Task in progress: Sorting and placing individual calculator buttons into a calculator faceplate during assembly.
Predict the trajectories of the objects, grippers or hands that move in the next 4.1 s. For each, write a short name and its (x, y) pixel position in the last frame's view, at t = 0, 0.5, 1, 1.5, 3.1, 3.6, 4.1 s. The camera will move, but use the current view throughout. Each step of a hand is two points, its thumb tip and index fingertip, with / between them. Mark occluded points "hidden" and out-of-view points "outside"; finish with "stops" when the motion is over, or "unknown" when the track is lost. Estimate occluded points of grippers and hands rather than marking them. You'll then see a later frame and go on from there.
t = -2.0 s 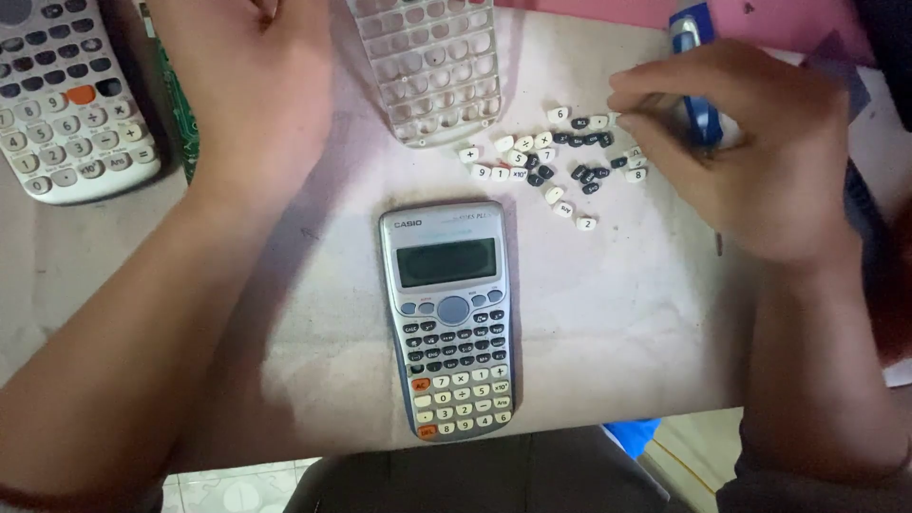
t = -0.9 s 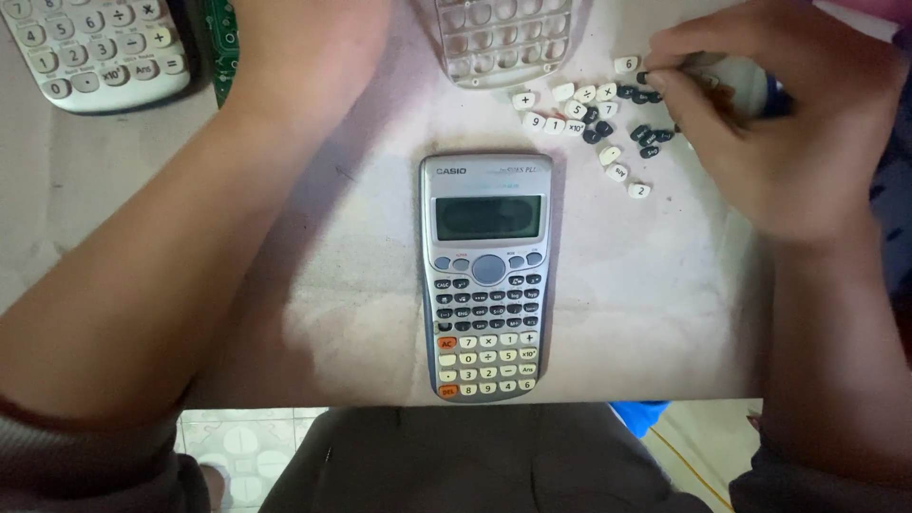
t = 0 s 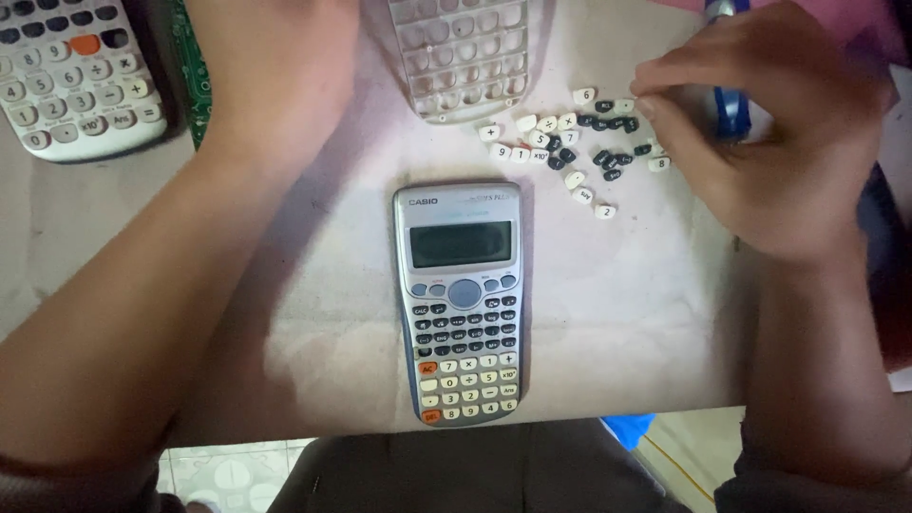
small black calculator button: (553, 144) (553, 144) (549, 146) hidden (657, 105) hidden hidden
left hand: (307, 95)/(301, 115) (310, 122)/(304, 140) (306, 136)/(300, 153) (315, 106)/(310, 123) unknown
right hand: (637, 70)/(645, 83) (557, 125)/(565, 117) (549, 129)/(554, 124) (540, 131)/(537, 134) (651, 108)/(690, 54) (621, 78)/(668, 33) outside

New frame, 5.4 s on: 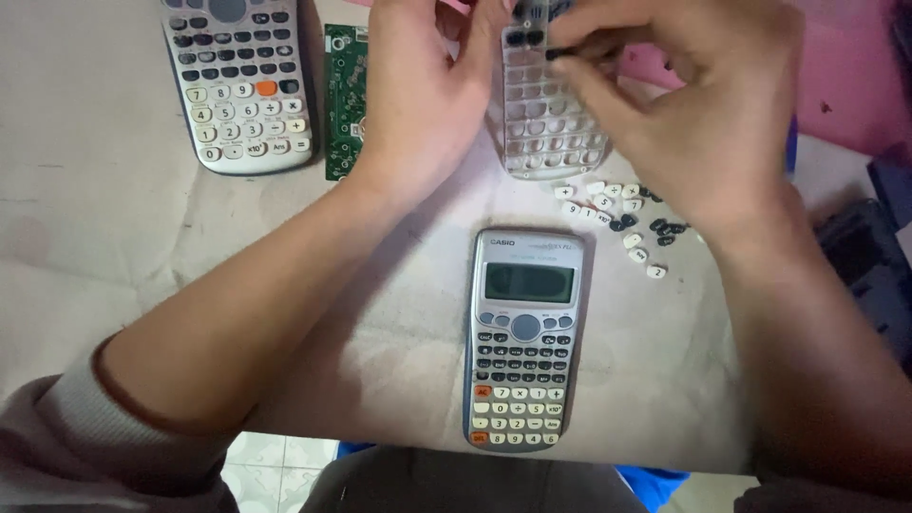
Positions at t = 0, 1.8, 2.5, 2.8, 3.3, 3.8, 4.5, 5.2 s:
left hand: outside/(508, 6) (486, 13)/(485, 48) outside/(442, 49) outside/(443, 50) outside/(434, 50) outside/(432, 51) outside/(437, 50) outside/(422, 59)
right hand: (554, 44)/(563, 37) (858, 90)/(852, 126) (728, 142)/(739, 151) (751, 158)/(763, 157) (722, 231)/(717, 184) (733, 185)/(748, 151) (736, 155)/(753, 140) (753, 177)/(760, 170)

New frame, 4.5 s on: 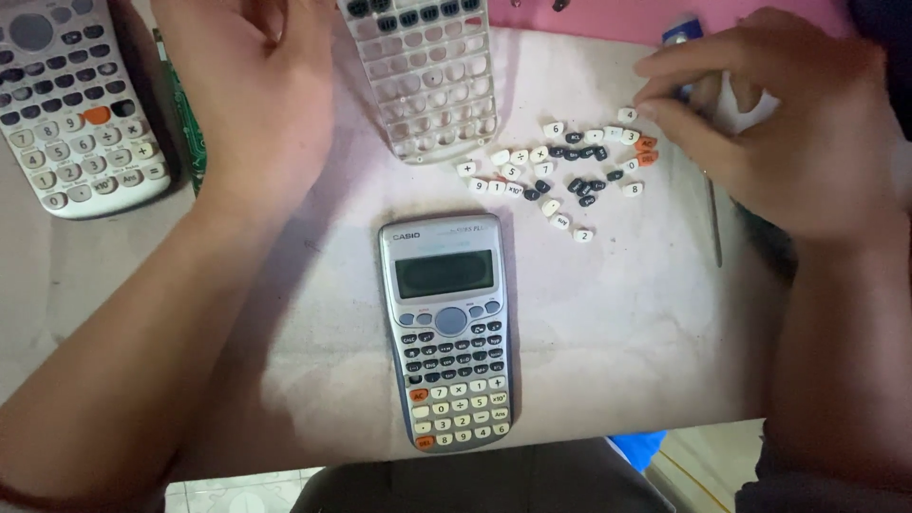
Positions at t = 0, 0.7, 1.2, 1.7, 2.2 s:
left hand: outside/(263, 40) outside/(250, 54) outside/(246, 41) outside/(260, 36) outside/(259, 36)
right hand: (642, 98)/(653, 79) (643, 124)/(649, 115) (613, 122)/(620, 138) (569, 153)/(574, 154) (585, 121)/(595, 120)

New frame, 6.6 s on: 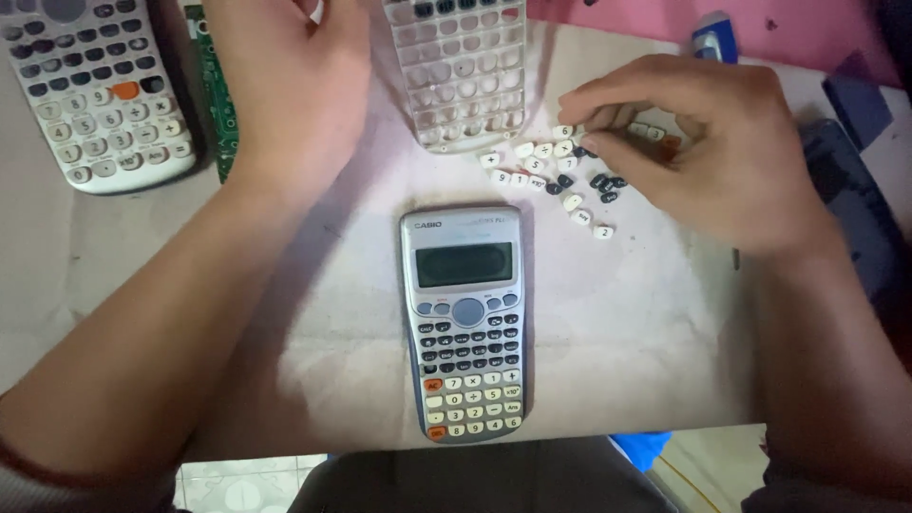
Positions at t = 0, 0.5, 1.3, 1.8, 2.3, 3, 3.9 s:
right hand: (576, 136)/(566, 109) (575, 126)/(570, 103) (647, 107)/(639, 71) (641, 127)/(647, 77) (647, 138)/(645, 115) (662, 121)/(659, 65) (667, 133)/(674, 70)

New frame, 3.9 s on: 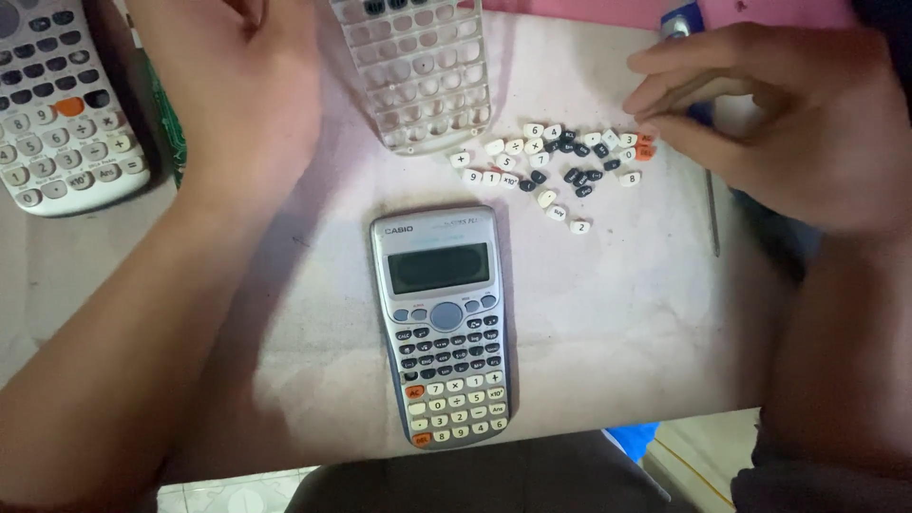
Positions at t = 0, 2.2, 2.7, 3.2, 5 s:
right hand: (635, 127)/(638, 63) (583, 109)/(584, 70) (611, 116)/(622, 93) (561, 156)/(555, 116) (605, 78)/(604, 83)

